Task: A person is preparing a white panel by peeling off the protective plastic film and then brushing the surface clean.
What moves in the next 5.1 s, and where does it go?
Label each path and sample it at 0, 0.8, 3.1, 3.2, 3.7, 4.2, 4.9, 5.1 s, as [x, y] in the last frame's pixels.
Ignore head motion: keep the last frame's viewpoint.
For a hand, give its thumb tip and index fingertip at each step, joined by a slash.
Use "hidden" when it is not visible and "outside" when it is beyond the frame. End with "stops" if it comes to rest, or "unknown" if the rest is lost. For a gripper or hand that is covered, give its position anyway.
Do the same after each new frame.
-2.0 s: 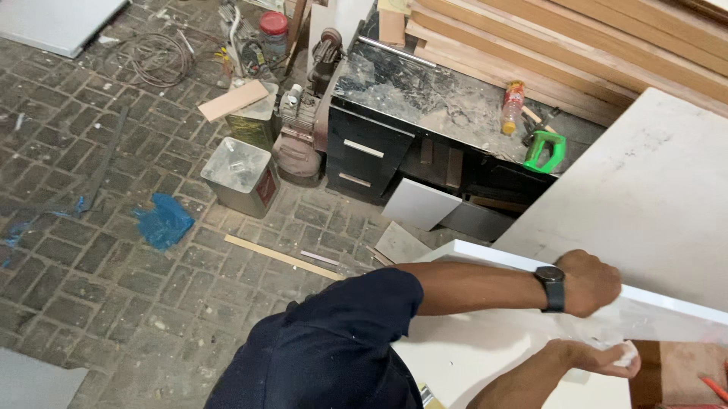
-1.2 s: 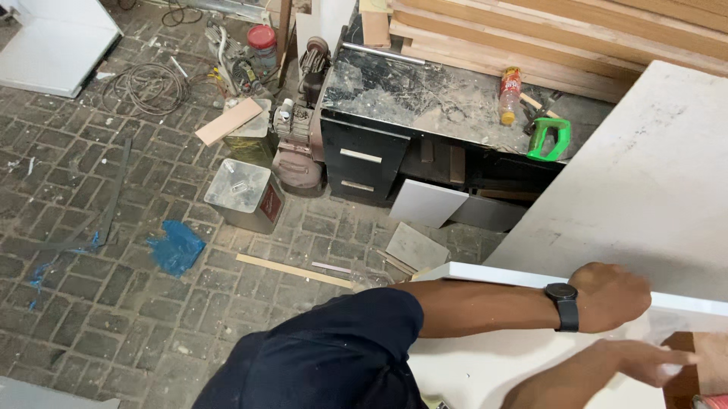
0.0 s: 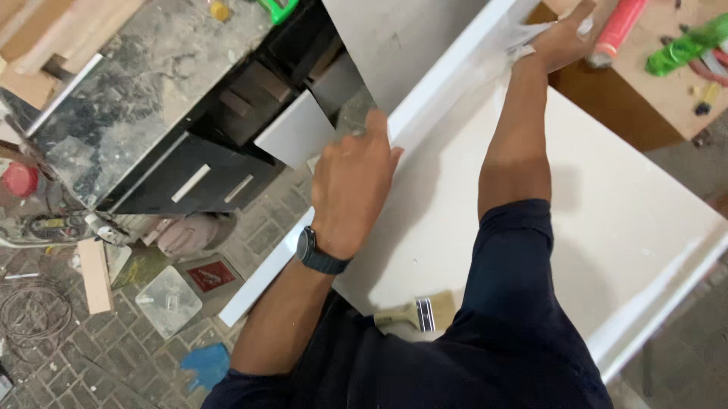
clear plastic film: [521, 43] [479, 133] [503, 88] [486, 95] [493, 119] [486, 113] [483, 103] [488, 96]
left hand: [398, 164]/[370, 141] [398, 165]/[376, 154] [412, 158]/[405, 138] [403, 157]/[382, 137] [405, 164]/[384, 158] [404, 161]/[379, 152] stops
right hand: outside/[613, 4] [481, 81]/[488, 94] [575, 50]/[563, 45] [554, 41]/[530, 59] outside/[553, 2] [574, 13]/[549, 35] [554, 62]/[531, 62] [542, 84]/[521, 106]

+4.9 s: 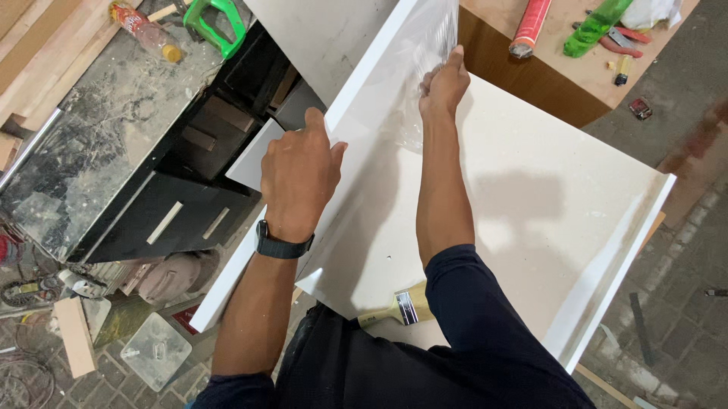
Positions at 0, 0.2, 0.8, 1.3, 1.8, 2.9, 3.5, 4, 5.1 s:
clear plastic film: [414, 97] [416, 89] [422, 96] [433, 92] [423, 120] [472, 217] [367, 349] [311, 385] [283, 400]
paintbrush with blue-tipped yellow handle: [400, 308] [400, 308] [400, 308] [400, 308] [400, 308] [400, 308] [400, 308] [394, 307] outside
left hand: [342, 154]/[315, 148] [343, 154]/[316, 144] [340, 152]/[318, 146] [349, 145]/[317, 137] [347, 141]/[314, 134] [356, 135]/[317, 124] outside/[362, 350] outside outside
right hand: [465, 51]/[447, 55] [461, 72]/[446, 94] [433, 99]/[464, 84] [437, 124]/[438, 82] [429, 155]/[434, 131] [491, 267]/[480, 263] [350, 397]/[343, 366] [383, 350]/[374, 331] outside

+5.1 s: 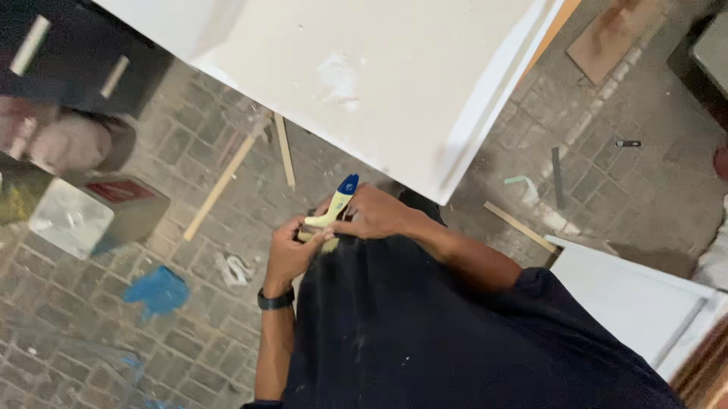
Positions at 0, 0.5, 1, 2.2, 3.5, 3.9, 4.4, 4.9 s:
paintbrush with blue-tipped yellow handle: [333, 212] hidden hidden [433, 189] [457, 189] outside [454, 109] [489, 76]
left hand: [328, 238]/[319, 231] [376, 288]/[367, 289] [409, 304]/[410, 304] [426, 269]/[420, 260] [400, 224]/[400, 206] [390, 235]/[391, 215] [398, 265]/[399, 243] [386, 290]/[386, 271]
right hand: [324, 234]/[317, 218] outside unknown

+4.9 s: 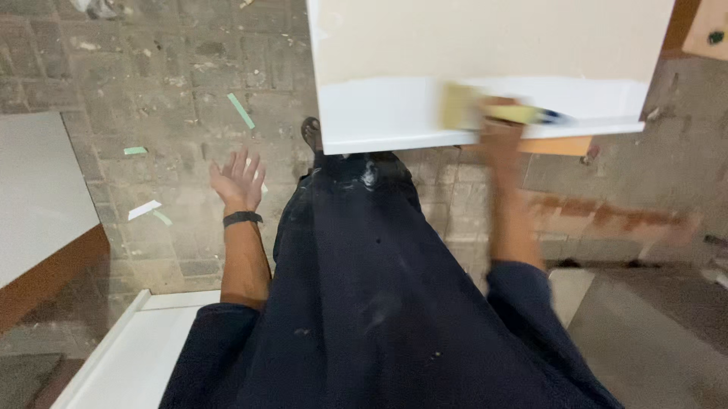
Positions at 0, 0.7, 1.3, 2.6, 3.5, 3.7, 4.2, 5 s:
paintbrush with blue-tipped yellow handle: [498, 110] [309, 82] [631, 65] [366, 19] outside outside outside outside
left hand: [211, 168]/[235, 157] [233, 221]/[231, 221] [302, 175]/[293, 175] [289, 190]/[287, 186] [320, 154]/[315, 148] [317, 170]/[314, 169] [305, 193]/[304, 192] [314, 167]/[315, 164]
right hand: [520, 100]/[516, 96] [308, 97]/[310, 93] [612, 55]/[625, 58] [355, 41]/[349, 40] outside outside outside outside

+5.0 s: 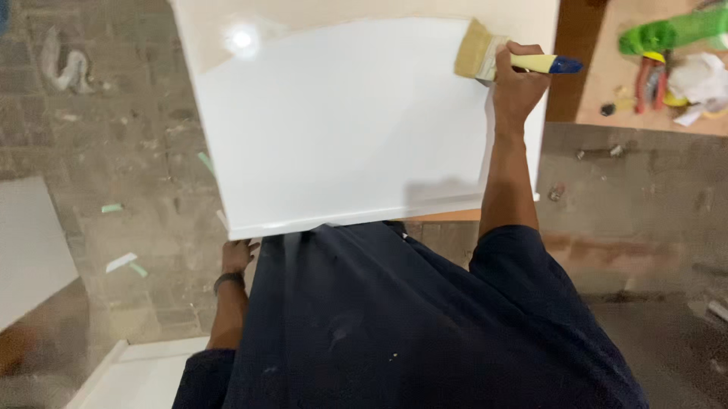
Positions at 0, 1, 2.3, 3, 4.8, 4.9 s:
paintbrush with blue-tipped yellow handle: [510, 58] outside outside outside hidden outside
left hand: [249, 241]/[254, 236] [235, 251]/[238, 246] [276, 243]/[279, 228] [246, 228]/[250, 224] [243, 146]/[237, 141] [243, 146]/[233, 142]
right hand: [503, 51]/[506, 54] [358, 8]/outside outside outside unknown

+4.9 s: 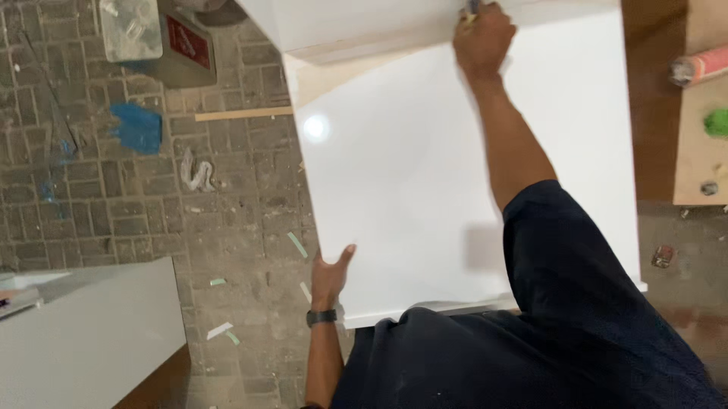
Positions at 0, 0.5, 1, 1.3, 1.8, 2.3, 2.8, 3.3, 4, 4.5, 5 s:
paintbrush with blue-tipped yellow handle: [470, 11] [264, 52] [328, 93] [531, 20] outside [224, 156] [522, 15] [489, 15] [370, 260] [493, 226] [551, 271]
left hand: [354, 250]/[341, 242] [351, 241]/[336, 232] [340, 235]/[332, 234] [337, 241]/[315, 242] [328, 239]/[329, 238] [324, 240]/[328, 236] [323, 243]/[332, 240] [319, 244]/[327, 242] [353, 182]/[327, 149] [348, 278]/[339, 253] [344, 345]/[339, 335]
right hand: [468, 4]/[478, 11] [260, 60]/[260, 59] [313, 100]/[312, 90] [508, 12]/outside outside [217, 157]/[219, 158] outside [469, 18]/[478, 7] [370, 278]/[370, 279] [489, 241]/[489, 246] [544, 269]/[545, 274]

